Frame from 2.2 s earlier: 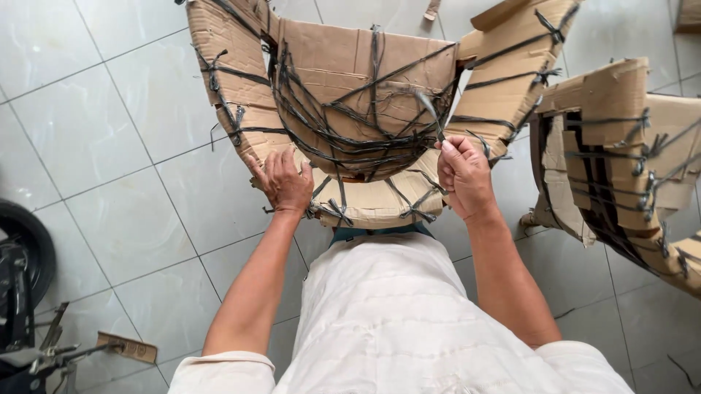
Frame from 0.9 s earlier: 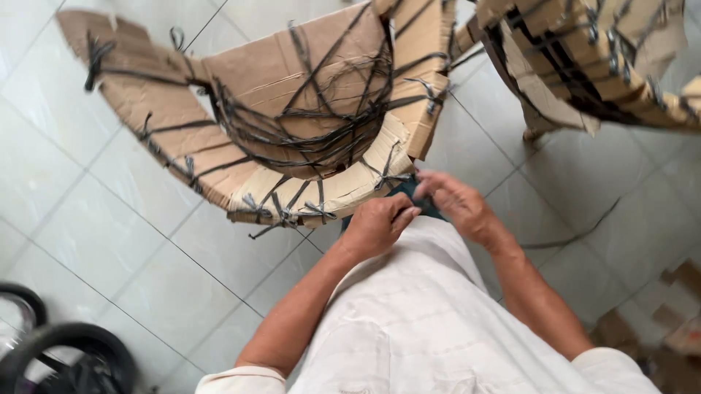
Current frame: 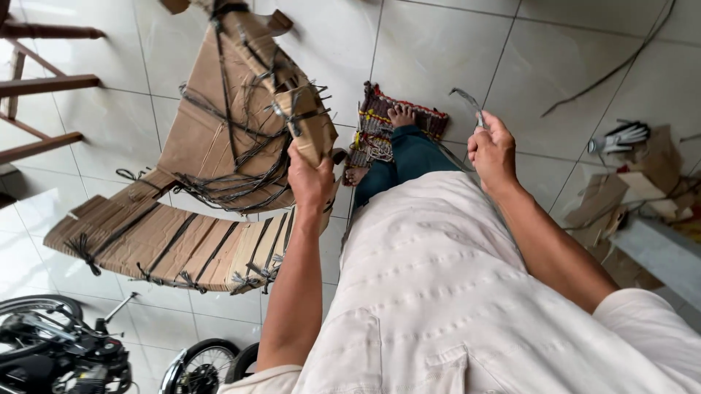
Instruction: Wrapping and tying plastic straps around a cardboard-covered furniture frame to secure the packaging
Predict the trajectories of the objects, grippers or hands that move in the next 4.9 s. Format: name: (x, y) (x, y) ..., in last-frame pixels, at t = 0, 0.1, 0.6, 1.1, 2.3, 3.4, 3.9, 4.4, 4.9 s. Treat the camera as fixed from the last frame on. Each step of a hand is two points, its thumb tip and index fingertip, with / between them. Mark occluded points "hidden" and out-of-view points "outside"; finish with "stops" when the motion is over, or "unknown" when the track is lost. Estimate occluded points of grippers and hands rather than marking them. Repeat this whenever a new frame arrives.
short dark plastic strap: (474, 107) (483, 99) (405, 128) hidden (356, 136) (309, 173) (313, 168) (331, 156) (318, 145)
left hand: (329, 157)/(303, 142) (327, 156)/(305, 142) (320, 151)/(297, 138) (275, 154)/(284, 150) (254, 165)/(264, 163) (318, 169)/(324, 169) (309, 160)/(317, 154) (312, 156)/(316, 156) (311, 154)/(315, 162)
right hand: (477, 131)/(477, 116) (482, 128)/(483, 113) (409, 137)/(406, 131) (351, 137)/(347, 138) (359, 132)/(364, 141) (302, 174)/(301, 166) (313, 167)/(319, 171) (351, 149)/(353, 151) (310, 177)/(293, 155)

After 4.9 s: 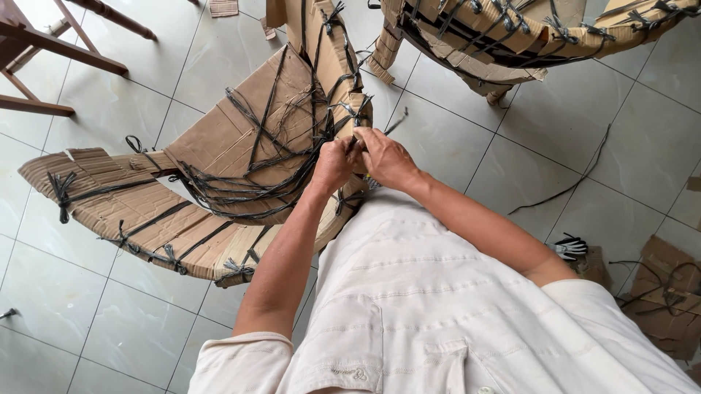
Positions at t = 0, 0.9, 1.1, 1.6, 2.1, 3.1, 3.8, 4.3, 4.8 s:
short dark plastic strap: (375, 134) (354, 141) (353, 147) (357, 150) (356, 165) (356, 156) (378, 155) (384, 154) (374, 160)
left hand: (361, 144)/(359, 155) (356, 135)/(355, 135) (355, 136)/(350, 132) (356, 143)/(353, 133) (344, 140)/(342, 128) (354, 154)/(357, 168) (342, 150)/(346, 166) (366, 149)/(366, 151) (368, 156)/(370, 155)
right hand: (364, 154)/(356, 131) (362, 155)/(361, 157) (361, 160)/(363, 164) (364, 154)/(361, 154) (361, 166)/(360, 169) (363, 153)/(361, 155) (412, 155)/(411, 161) (415, 149)/(416, 160) (387, 122)/(377, 125)

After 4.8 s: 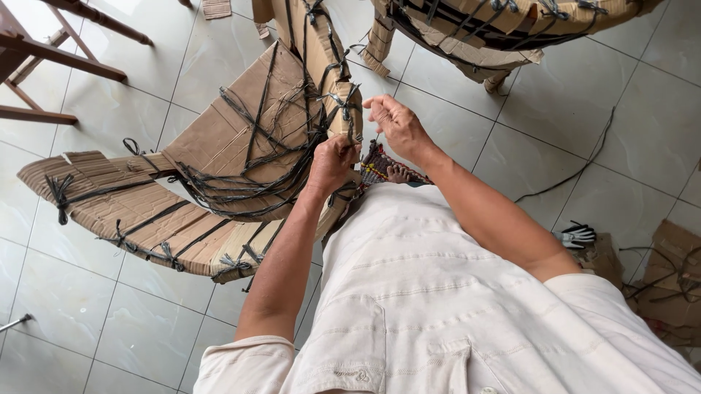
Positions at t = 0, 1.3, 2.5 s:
short dark plastic strap: (364, 151) (341, 124) (351, 142)
left hand: (357, 147)/(359, 146) (350, 143)/(335, 118) (348, 150)/(347, 137)
right hand: (370, 109)/(361, 113) (353, 136)/(353, 137) (355, 144)/(354, 148)

